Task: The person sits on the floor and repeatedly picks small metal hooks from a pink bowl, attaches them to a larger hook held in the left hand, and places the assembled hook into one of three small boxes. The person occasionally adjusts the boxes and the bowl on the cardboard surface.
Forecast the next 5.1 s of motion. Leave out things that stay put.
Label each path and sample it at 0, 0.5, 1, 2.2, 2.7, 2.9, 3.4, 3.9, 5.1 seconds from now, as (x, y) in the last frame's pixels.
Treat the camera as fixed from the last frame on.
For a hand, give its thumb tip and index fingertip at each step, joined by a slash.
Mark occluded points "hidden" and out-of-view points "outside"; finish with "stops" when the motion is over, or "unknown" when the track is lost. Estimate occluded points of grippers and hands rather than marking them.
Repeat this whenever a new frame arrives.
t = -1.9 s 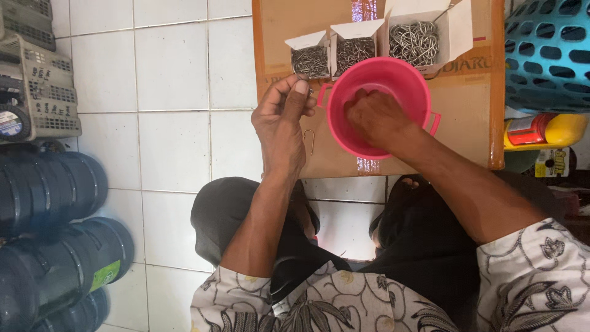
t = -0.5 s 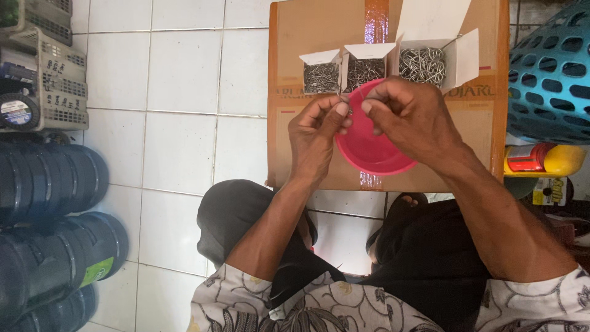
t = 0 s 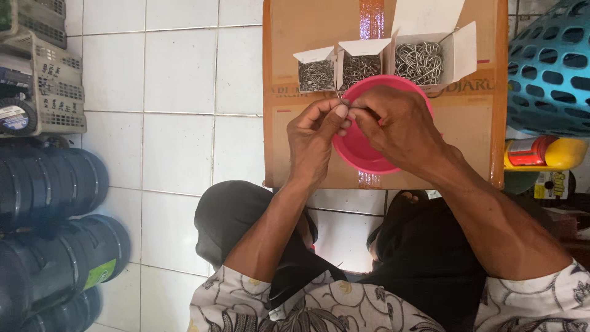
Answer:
pink plastic bowl: (381, 124) (381, 124) (382, 121) (388, 140) stops
small bunch of metal hooks: (344, 101) (290, 83) (281, 86) (287, 100) (307, 110) (320, 112) (321, 127) hidden (329, 121)
left hand: (345, 108)/(343, 102) (294, 91)/(296, 90) (285, 95)/(287, 91) (289, 108)/(290, 103) (309, 116)/(308, 112) (327, 121)/(325, 118) (318, 132)/(322, 126) (285, 150)/(283, 149) (329, 125)/(329, 114)
right hand: (352, 109)/(352, 111) (349, 89)/(349, 98) (397, 97)/(427, 92) (438, 124)/(438, 115) (415, 112)/(412, 102) (355, 137)/(344, 128) (329, 130)/(335, 138) (359, 129)/(357, 133) (341, 140)/(345, 137)

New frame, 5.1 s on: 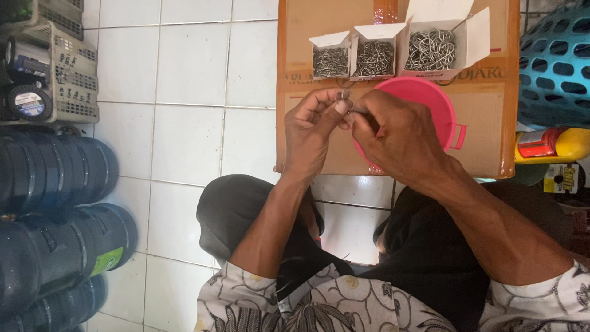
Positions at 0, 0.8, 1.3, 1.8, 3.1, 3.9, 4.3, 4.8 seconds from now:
small bunch of metal hooks: (345, 100) (318, 89) (311, 90) (318, 83) hidden hidden hidden hidden
single metal fishing hook: (326, 136) (326, 136) (326, 136) (326, 136) hidden (336, 95) hidden hidden
left hand: (344, 103)/(344, 94) (320, 95)/(322, 92) (311, 94)/(311, 93) (317, 92)/(319, 88) (319, 130)/(317, 130) (317, 91)/(322, 94) (317, 85)/(311, 71) (325, 82)/(306, 65)
right hand: (356, 117)/(359, 115) (403, 59)/(406, 60) (383, 49)/(395, 59) (335, 85)/(343, 103) (374, 65)/(388, 79) (346, 108)/(342, 111) (471, 29)/(492, 52) (415, 100)/(438, 87)

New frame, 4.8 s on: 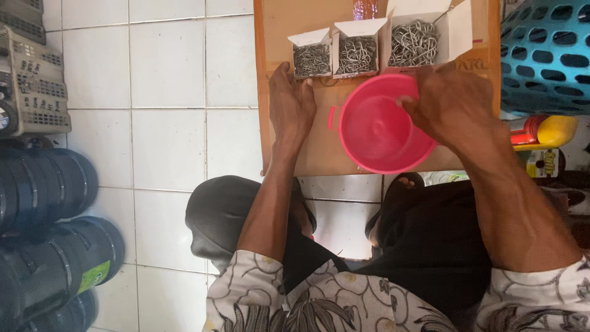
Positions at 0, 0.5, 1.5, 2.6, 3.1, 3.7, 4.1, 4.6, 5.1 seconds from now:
pink plastic bowl: (388, 124) (386, 228) (390, 133) stops
small white box of hooks: (312, 57) (312, 57) (300, 62) (300, 66) (303, 66) (301, 61) stops
left hand: (307, 82)/(287, 64) (297, 77)/(279, 65) (279, 72)/(278, 88) (283, 79)/(287, 91) (292, 75)/(292, 84) (350, 61)/(332, 58) (327, 72)/(330, 73) stops
right hand: (400, 97)/(422, 82) (379, 186)/(389, 195) (424, 71)/(423, 84) (313, 83)/(312, 72) (362, 38)/(355, 28) (391, 43)/(379, 34) (382, 68)/(380, 71) (381, 62)/(372, 66) (362, 54)/(360, 57)

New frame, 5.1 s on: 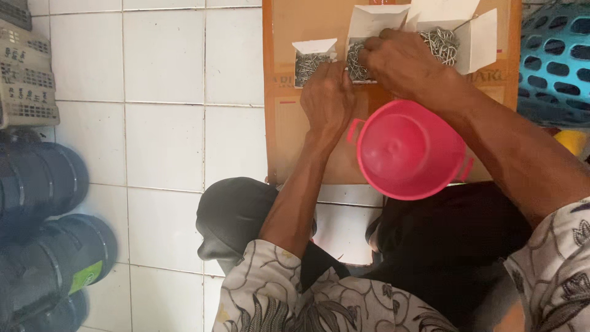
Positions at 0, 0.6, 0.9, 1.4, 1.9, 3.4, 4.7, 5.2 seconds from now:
small white box of hooks: (313, 65) (313, 65) (313, 65) (313, 65) (313, 65) (319, 66) (327, 63) (328, 61)
left hand: (342, 76)/(343, 74) (342, 76)/(344, 68) (344, 76)/(343, 69) (354, 78)/(347, 67) (359, 71)/(351, 73) (312, 33)/(314, 23) (336, 16)/(329, 23) (329, 10)/(326, 20)
right hand: (376, 60)/(374, 62) (465, 50)/outside (458, 60)/(450, 50) (439, 54)/(451, 65) outside (417, 20)/(411, 34) outside/(408, 18) (398, 7)/(391, 6)

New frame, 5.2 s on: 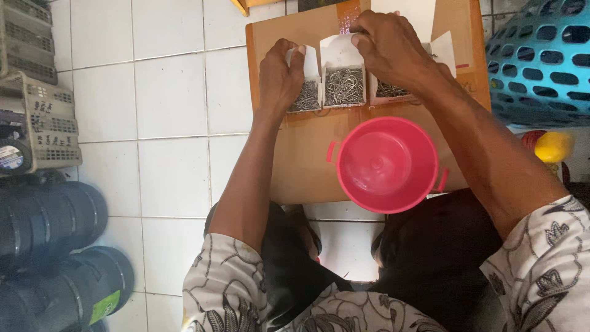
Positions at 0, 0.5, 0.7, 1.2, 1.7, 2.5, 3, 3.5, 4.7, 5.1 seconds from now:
left hand: (299, 48)/(299, 55) (302, 76)/(288, 80) (317, 91)/(302, 100) (329, 86)/(316, 91) (325, 87)/(309, 92) (296, 79)/(282, 83) (270, 96)/(270, 91) (281, 85)/(293, 78) (278, 94)/(288, 81) (286, 90)/(288, 76)
right hand: (358, 39)/(354, 38) (433, 12)/(443, 12) (429, 19)/(444, 24) (449, 34)/(456, 41) (447, 55)/(442, 52) (411, 78)/(422, 68) (391, 87)/(392, 85) (358, 101)/(356, 102) (338, 100)/(336, 102) (322, 100)/(332, 82)

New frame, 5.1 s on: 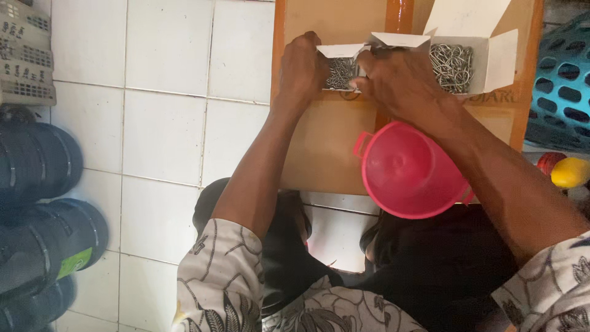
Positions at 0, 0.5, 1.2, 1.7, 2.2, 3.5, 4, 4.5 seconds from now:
small white box of hooks: (340, 70) (340, 67) (342, 66) (337, 60) (335, 61) (341, 59) (342, 57) (337, 62)
large white box of hooks: (453, 66) (453, 66) (447, 67) (455, 60) (447, 61) (438, 66) stops
left hand: (313, 61)/(317, 45) (307, 58)/(311, 61) (350, 82)/(318, 82) (359, 73)/(351, 74) (349, 78)/(350, 77) (354, 75)/(347, 82) (355, 76)/(349, 80) (352, 80)/(348, 76)
right hand: (354, 80)/(369, 61) (366, 77)/(367, 61) (472, 47)/(474, 63) (395, 66)/(430, 78) (419, 73)/(425, 63) (491, 56)/(523, 31) (480, 40)/outside (484, 43)/(483, 40)

